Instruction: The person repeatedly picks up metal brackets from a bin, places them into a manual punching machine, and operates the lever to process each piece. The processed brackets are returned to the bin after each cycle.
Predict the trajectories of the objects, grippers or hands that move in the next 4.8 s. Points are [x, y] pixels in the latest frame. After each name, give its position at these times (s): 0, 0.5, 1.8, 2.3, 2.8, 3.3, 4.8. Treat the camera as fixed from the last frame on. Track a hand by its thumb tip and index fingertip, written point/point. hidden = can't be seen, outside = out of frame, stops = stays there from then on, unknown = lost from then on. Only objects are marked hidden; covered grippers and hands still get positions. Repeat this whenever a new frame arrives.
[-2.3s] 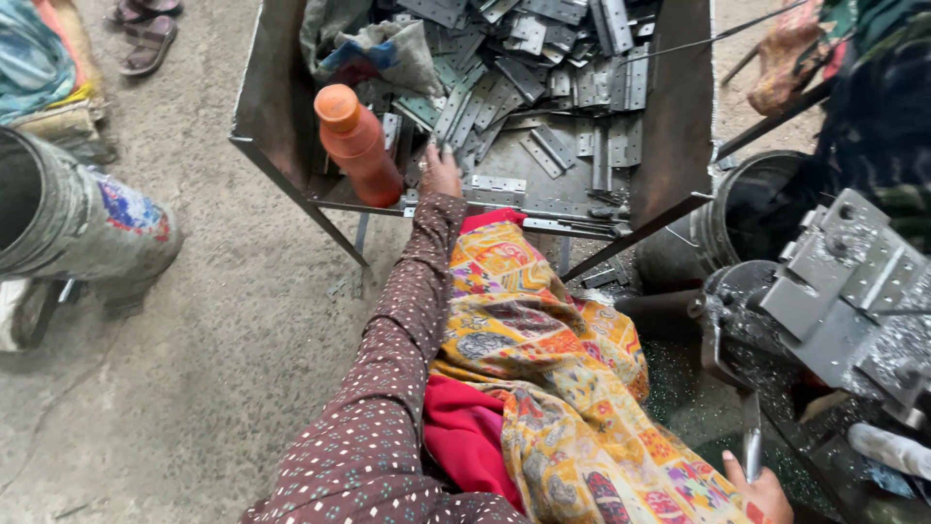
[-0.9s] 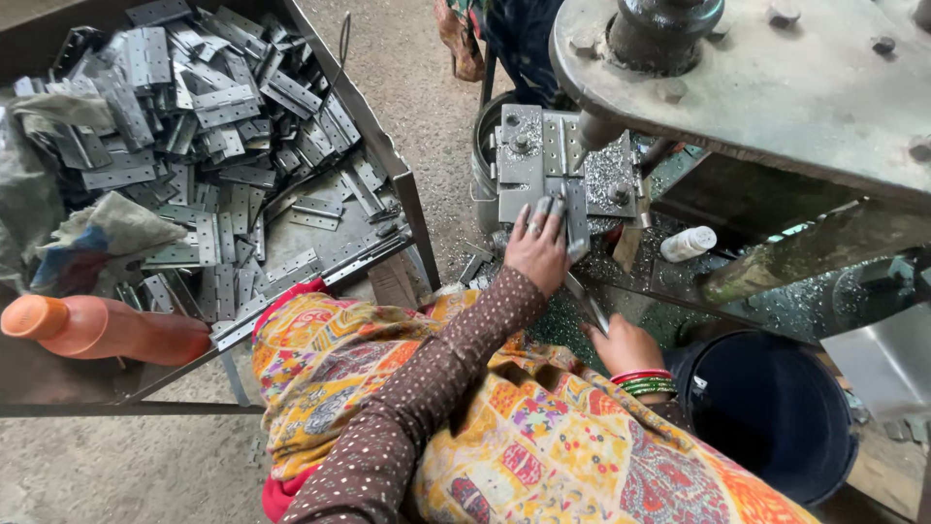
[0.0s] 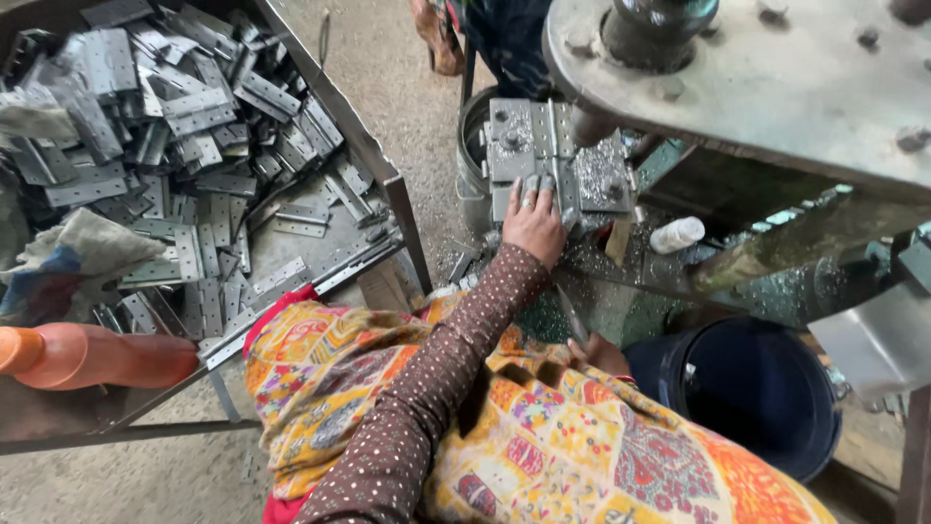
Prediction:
perforated steel hinge bracket: [551, 131] [558, 111] hidden hidden hidden hidden hidden
perforated steel hinge bracket: [556, 186] [562, 165] [555, 152] [569, 231] [532, 192] [554, 187] [558, 143]
left hand: [556, 216]/[547, 196] [555, 204]/[550, 190] [555, 187]/[551, 175] [549, 241]/[552, 229] [524, 210]/[518, 181] [565, 215]/[547, 186] [547, 191]/[544, 173]
right hand: [570, 341]/[587, 346] [571, 337]/[589, 339] [569, 339]/[588, 339] [573, 324]/[597, 327] [574, 323]/[600, 328] [578, 329]/[601, 332] [571, 333]/[589, 339]

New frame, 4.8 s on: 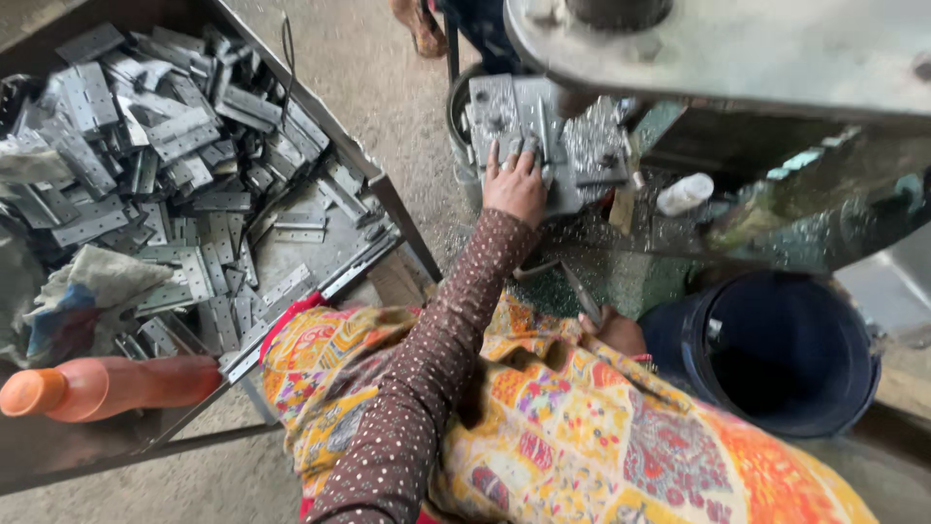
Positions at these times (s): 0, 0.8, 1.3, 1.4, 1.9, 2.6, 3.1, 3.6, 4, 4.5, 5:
bent metal lever handle: [572, 281] [587, 293] [606, 249] [610, 253] [581, 264] [573, 274] [576, 275] [570, 292] [573, 294] [578, 277] [579, 274]
perforated steel hinge bracket: [541, 131] [536, 121] [536, 121] [536, 121] [536, 121] [536, 121] [536, 121] [535, 121] [537, 118] [541, 99] [541, 93]
perforated steel hinge bracket: hidden hidden hidden [233, 312] [241, 268] [529, 179] [549, 176] [544, 174] [545, 172] [547, 154] [549, 146]
left hand: [536, 181]/[532, 162] [508, 193]/[510, 172] [250, 300]/[225, 296] [245, 310]/[228, 302] [246, 278]/[233, 275] [518, 192]/[507, 159] [557, 206]/[543, 192] [561, 203]/[544, 184] [554, 202]/[543, 182] [548, 181]/[544, 171] [544, 191]/[541, 184]
right hand: [579, 322]/[598, 326] [578, 320]/[597, 323] [619, 303]/[650, 318] [622, 300]/[652, 315] [594, 305]/[621, 307] [586, 315]/[613, 318] [589, 314]/[616, 316] [582, 323]/[601, 324] [578, 325]/[598, 329] [587, 318]/[608, 320] [587, 320]/[607, 320]

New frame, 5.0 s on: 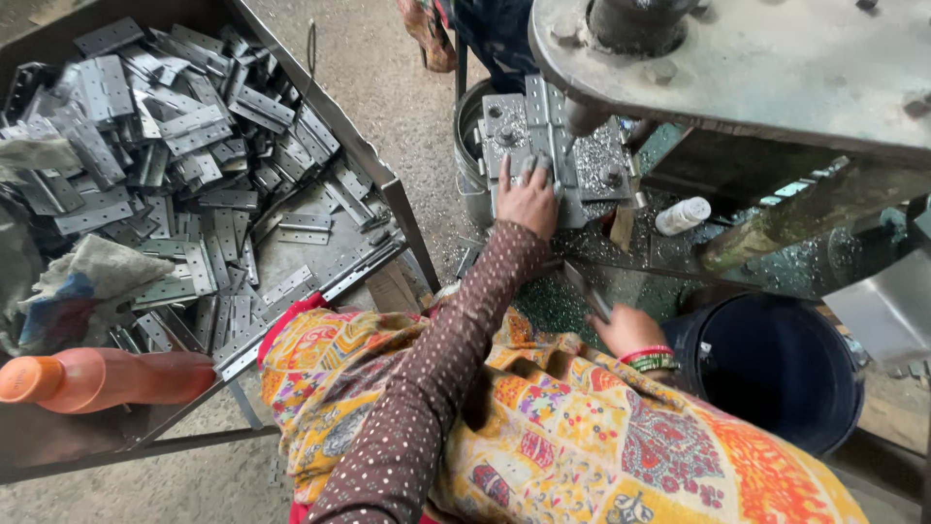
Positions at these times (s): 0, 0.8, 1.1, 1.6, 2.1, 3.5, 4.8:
perforated steel hinge bracket: [553, 153] [549, 125] [551, 128] [570, 220] [530, 181] [546, 153] [546, 130]
left hand: [547, 196]/[544, 190] [546, 166]/[546, 160] [547, 173]/[545, 167] [558, 224]/[551, 216] [530, 206]/[513, 176] [542, 199]/[539, 182] [549, 200]/[548, 190]
right hand: [586, 326]/[605, 327] [580, 324]/[600, 332] [580, 322]/[603, 327] [583, 316]/[608, 323] [584, 318]/[609, 323] [572, 333]/[588, 334] [575, 333]/[597, 336]

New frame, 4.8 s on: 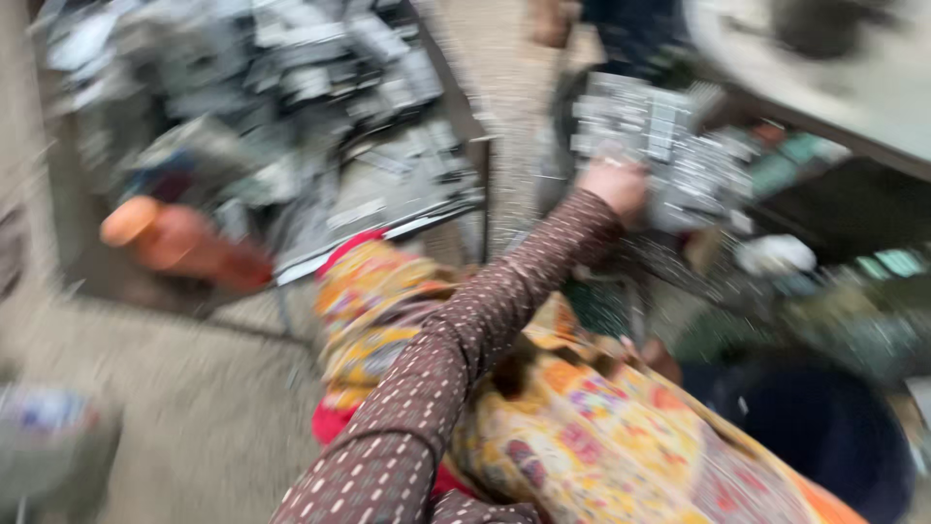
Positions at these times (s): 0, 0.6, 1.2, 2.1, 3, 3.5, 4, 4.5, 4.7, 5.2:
bent metal lever handle: [634, 313] [663, 290] [643, 292] [633, 290] [628, 306] [625, 309] [630, 303] [622, 314] [628, 303] [634, 298]
perforated steel hinge bracket: hidden [290, 181] [346, 171] [628, 210] [643, 193] [651, 168] [656, 147] [655, 141] [655, 138] [656, 240]
left hand: [633, 206]/[635, 195] [319, 184]/[292, 171] [340, 189]/[336, 173] [630, 248]/[619, 205] [644, 212]/[638, 185] [647, 204]/[634, 191] [636, 194]/[630, 184] [639, 172]/[639, 164] [644, 178]/[643, 166] [637, 234]/[638, 222]
right hand: [612, 346]/[632, 356] [655, 340]/[685, 360] [640, 335]/[664, 347] [633, 334]/[660, 343] [632, 348]/[643, 348] [622, 345]/[640, 351] [624, 344]/[640, 351] [620, 341]/[640, 348] [626, 338]/[642, 344] [638, 330]/[661, 337]

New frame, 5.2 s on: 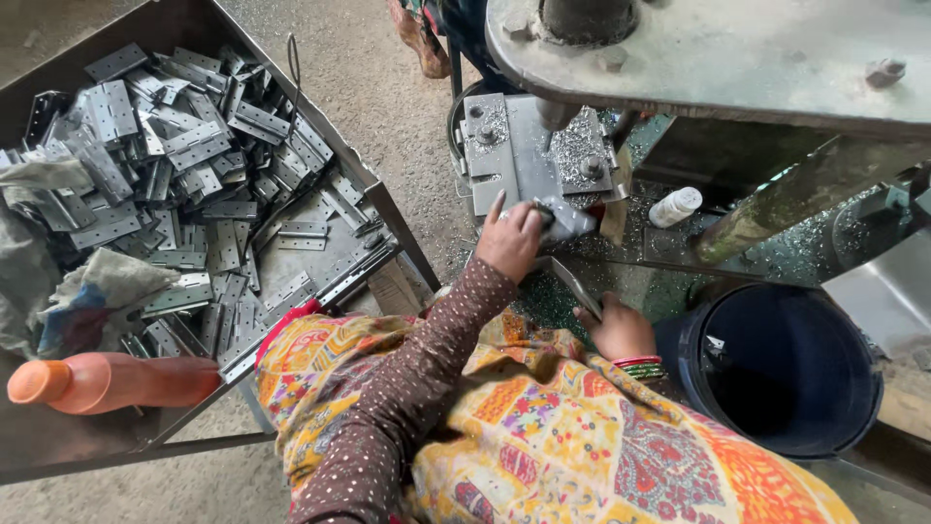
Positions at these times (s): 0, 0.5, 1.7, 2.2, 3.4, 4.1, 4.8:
bent metal lever handle: [567, 278] [569, 275] [566, 289] [573, 281] [572, 279] [589, 255] [609, 257]
perforated steel hinge bracket: [560, 220] [514, 173] [535, 169] [542, 157] [536, 122] stops
left hand: [542, 219]/[539, 208] [504, 195]/[496, 167] [535, 195]/[530, 182] [543, 190]/[538, 180] [536, 164]/[532, 154] [296, 248]/[279, 233] [256, 250]/[235, 234]
right hand: [579, 307]/[604, 307] [578, 307]/[605, 308] [573, 317]/[590, 320] [581, 321]/[604, 322] [579, 315]/[599, 319] [603, 299]/[636, 302] [620, 299]/[653, 304]

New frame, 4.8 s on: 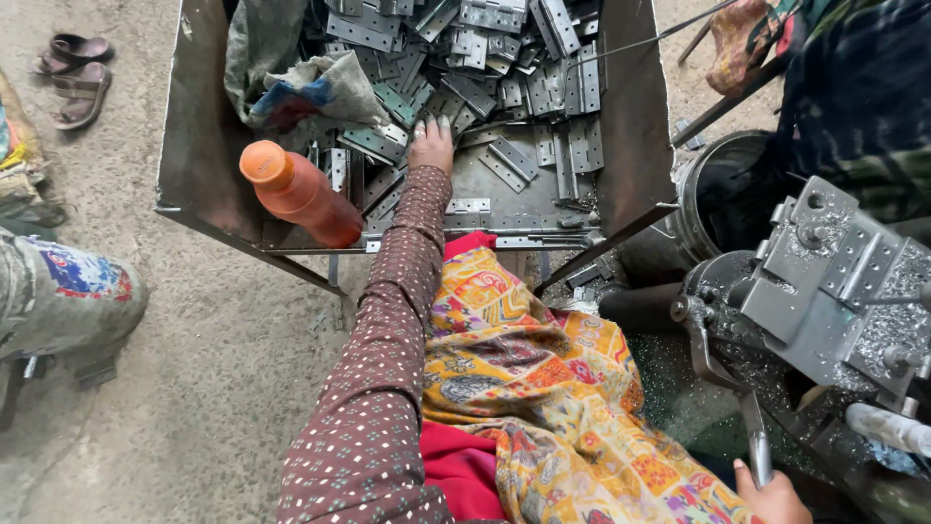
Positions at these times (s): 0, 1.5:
bent metal lever handle: [749, 408] [724, 406]
perforated steel hinge bracket: [436, 116] [820, 318]
left hand: [442, 137]/[439, 109] [786, 351]/[787, 329]
right hand: [732, 453]/[756, 480] [703, 450]/[720, 466]

